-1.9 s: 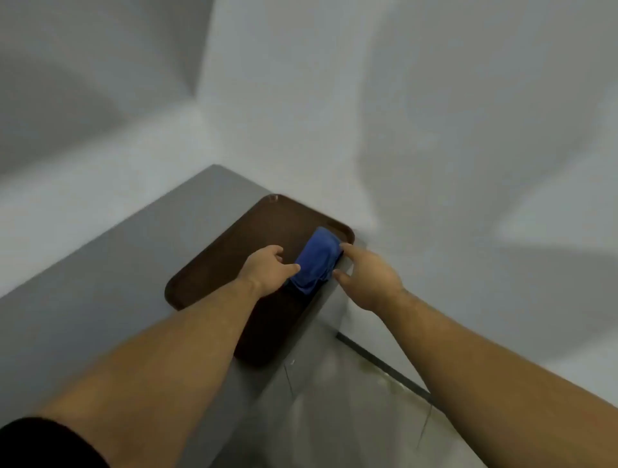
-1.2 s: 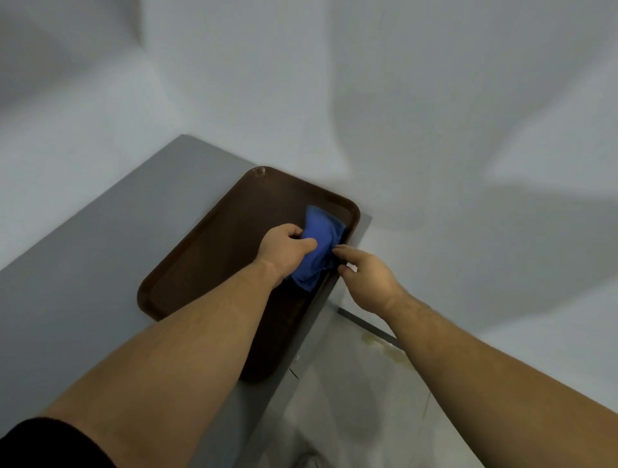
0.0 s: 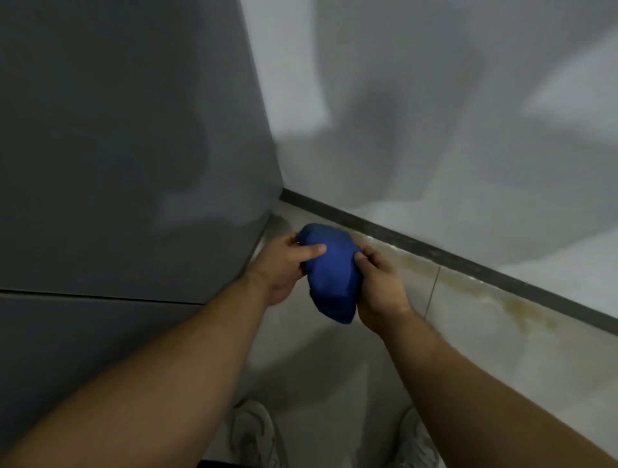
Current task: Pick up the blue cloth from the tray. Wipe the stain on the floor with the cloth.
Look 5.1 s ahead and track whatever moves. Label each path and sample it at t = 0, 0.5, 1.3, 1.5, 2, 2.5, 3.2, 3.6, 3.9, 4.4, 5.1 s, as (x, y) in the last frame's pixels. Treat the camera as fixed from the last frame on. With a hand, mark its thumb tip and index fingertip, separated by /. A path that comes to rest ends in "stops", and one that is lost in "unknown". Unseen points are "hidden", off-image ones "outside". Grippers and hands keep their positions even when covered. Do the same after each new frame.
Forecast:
blue cloth: (333, 270) (335, 281) (337, 272) (329, 264) (332, 261) (336, 262) (366, 282) (367, 273) (368, 263) (369, 266) (390, 287)
left hand: (321, 248)/(322, 240) (320, 279)/(315, 248) (303, 263)/(307, 249) (305, 261)/(308, 241) (318, 263)/(307, 238) (318, 265)/(308, 239) (334, 267)/(332, 244) (333, 267)/(331, 244) (333, 267)/(331, 245) (333, 267)/(331, 245) (335, 269)/(335, 248)
right hand: (356, 255)/(348, 249) (350, 278)/(353, 267) (326, 280)/(326, 257) (319, 266)/(317, 245) (321, 261)/(322, 241) (327, 260)/(328, 241) (359, 280)/(362, 261) (361, 276)/(362, 252) (358, 257)/(364, 238) (359, 265)/(363, 245) (380, 283)/(387, 263)

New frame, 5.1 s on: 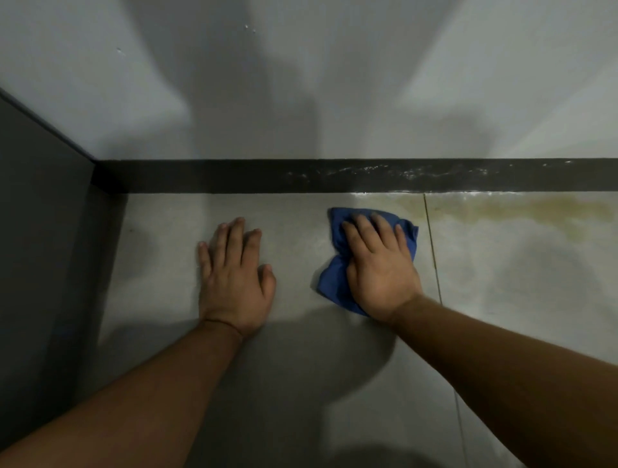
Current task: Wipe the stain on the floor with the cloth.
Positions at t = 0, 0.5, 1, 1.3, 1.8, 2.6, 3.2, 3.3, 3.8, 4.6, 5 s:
blue cloth: (368, 259) (387, 250) (398, 241) (378, 257) (408, 267) (413, 238) (425, 240) (440, 248) (444, 241) (449, 259) (471, 249)
left hand: (265, 268)/(253, 233) (308, 258)/(303, 226) (308, 259)/(302, 226) (311, 259)/(303, 226) (315, 259)/(305, 226) (313, 258)/(303, 226) (378, 252)/(373, 222) stops
right hand: (349, 258)/(347, 222) (373, 245)/(378, 211) (376, 228)/(385, 199) (359, 251)/(359, 220) (390, 264)/(387, 232) (393, 225)/(397, 196) (408, 225)/(412, 198) (424, 233)/(429, 206) (434, 226)/(437, 200) (433, 247)/(435, 219) (458, 234)/(463, 210)

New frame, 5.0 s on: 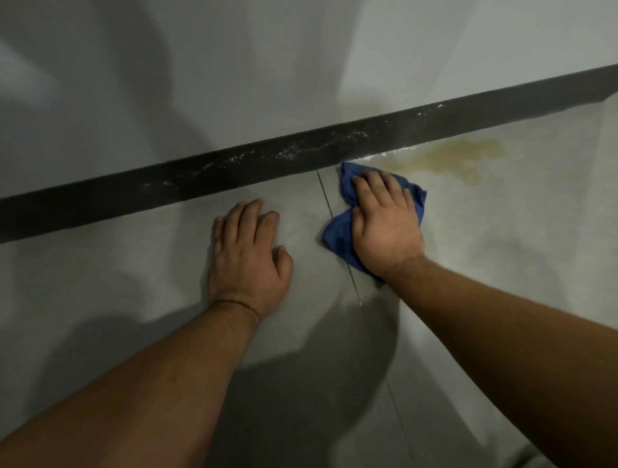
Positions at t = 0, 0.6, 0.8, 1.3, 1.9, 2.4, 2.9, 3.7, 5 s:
blue cloth: (374, 218) (384, 228) (364, 217) (372, 220) (402, 210) (381, 199) (385, 190) (383, 204) (408, 209)
left hand: (278, 248)/(269, 215) (279, 249)/(269, 214) (278, 249)/(268, 214) (279, 249)/(269, 214) (429, 230)/(431, 203) (410, 214)/(397, 170) (413, 200)/(397, 158) (406, 222)/(391, 181) (431, 233)/(434, 187)
right hand: (356, 206)/(359, 179) (362, 221)/(366, 191) (341, 207)/(339, 176) (353, 207)/(351, 177) (450, 203)/(435, 180) (489, 214)/(500, 197) (493, 218)/(501, 196) (506, 227)/(515, 204) (518, 228)/(534, 201)

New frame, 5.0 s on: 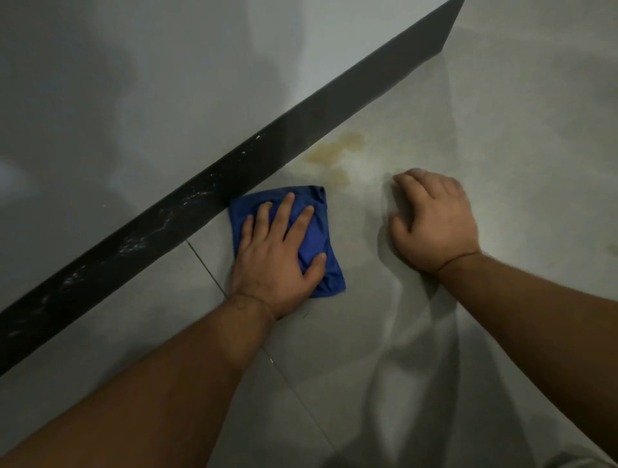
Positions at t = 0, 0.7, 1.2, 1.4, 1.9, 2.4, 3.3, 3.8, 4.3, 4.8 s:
blue cloth: (287, 240) (308, 199) (317, 200) (331, 177) (343, 170) (337, 173) (340, 213) (325, 185) (315, 193) (290, 222)
left hand: (318, 254)/(305, 206) (337, 212)/(318, 170) (343, 211)/(327, 169) (359, 186)/(338, 150) (369, 176)/(356, 139) (366, 180)/(350, 145) (232, 320)/(217, 285) (238, 318)/(222, 283) (237, 317)/(221, 283) (157, 346)/(148, 314)
right hand: (396, 214)/(403, 179) (418, 204)/(423, 178) (420, 206)/(424, 178) (421, 205)/(424, 177) (421, 204)/(423, 178) (420, 205)/(422, 175) (293, 212)/(313, 177) (299, 181)/(310, 154) (286, 188)/(295, 161) (262, 222)/(264, 197)

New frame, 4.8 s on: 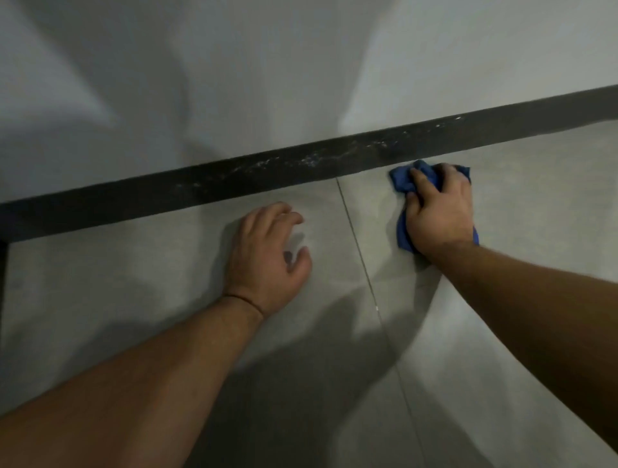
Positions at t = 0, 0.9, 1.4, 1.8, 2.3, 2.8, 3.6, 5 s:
blue cloth: (433, 205) (433, 155) (443, 160) (377, 186) (350, 190) (343, 181) (347, 185) (280, 198)
left hand: (304, 249)/(297, 222) (225, 275)/(215, 245) stops
right hand: (410, 193)/(416, 173) (463, 130)/(465, 122) (463, 133)/(477, 134) (397, 163)/(405, 154) (367, 164)/(375, 163) (369, 144)/(375, 150) (366, 156)/(375, 157) (291, 165)/(298, 169)

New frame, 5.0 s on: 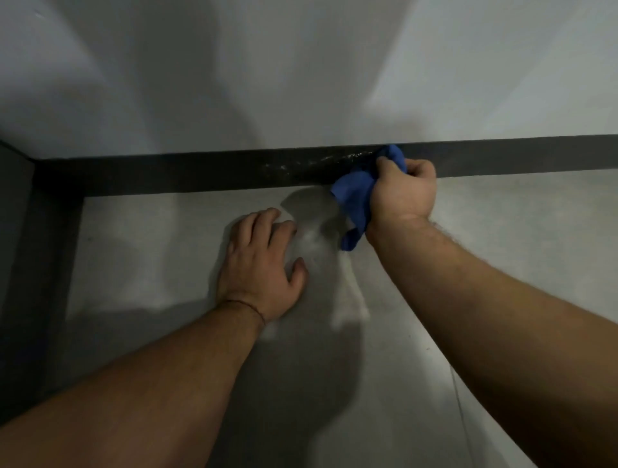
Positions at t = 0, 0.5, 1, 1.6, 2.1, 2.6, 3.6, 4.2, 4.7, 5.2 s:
blue cloth: (363, 193) (362, 193) (351, 222) (305, 271) (294, 259) (277, 183) (332, 190) (374, 185) (316, 190) (356, 247)
left hand: (300, 261)/(287, 229) (301, 260)/(286, 227) (284, 252)/(281, 228) (249, 267)/(254, 245) (307, 261)/(269, 230) (249, 166)/(243, 176) (324, 166)/(318, 174) (366, 156)/(358, 170) (294, 169)/(285, 179) (363, 234)/(344, 231)
right hand: (381, 162)/(391, 167) (378, 164)/(389, 167) (343, 193)/(341, 177) (275, 282)/(248, 251) (365, 263)/(366, 236) (354, 247)/(363, 230) (368, 250)/(366, 232) (415, 255)/(402, 235) (419, 263)/(406, 238) (421, 265)/(410, 249)

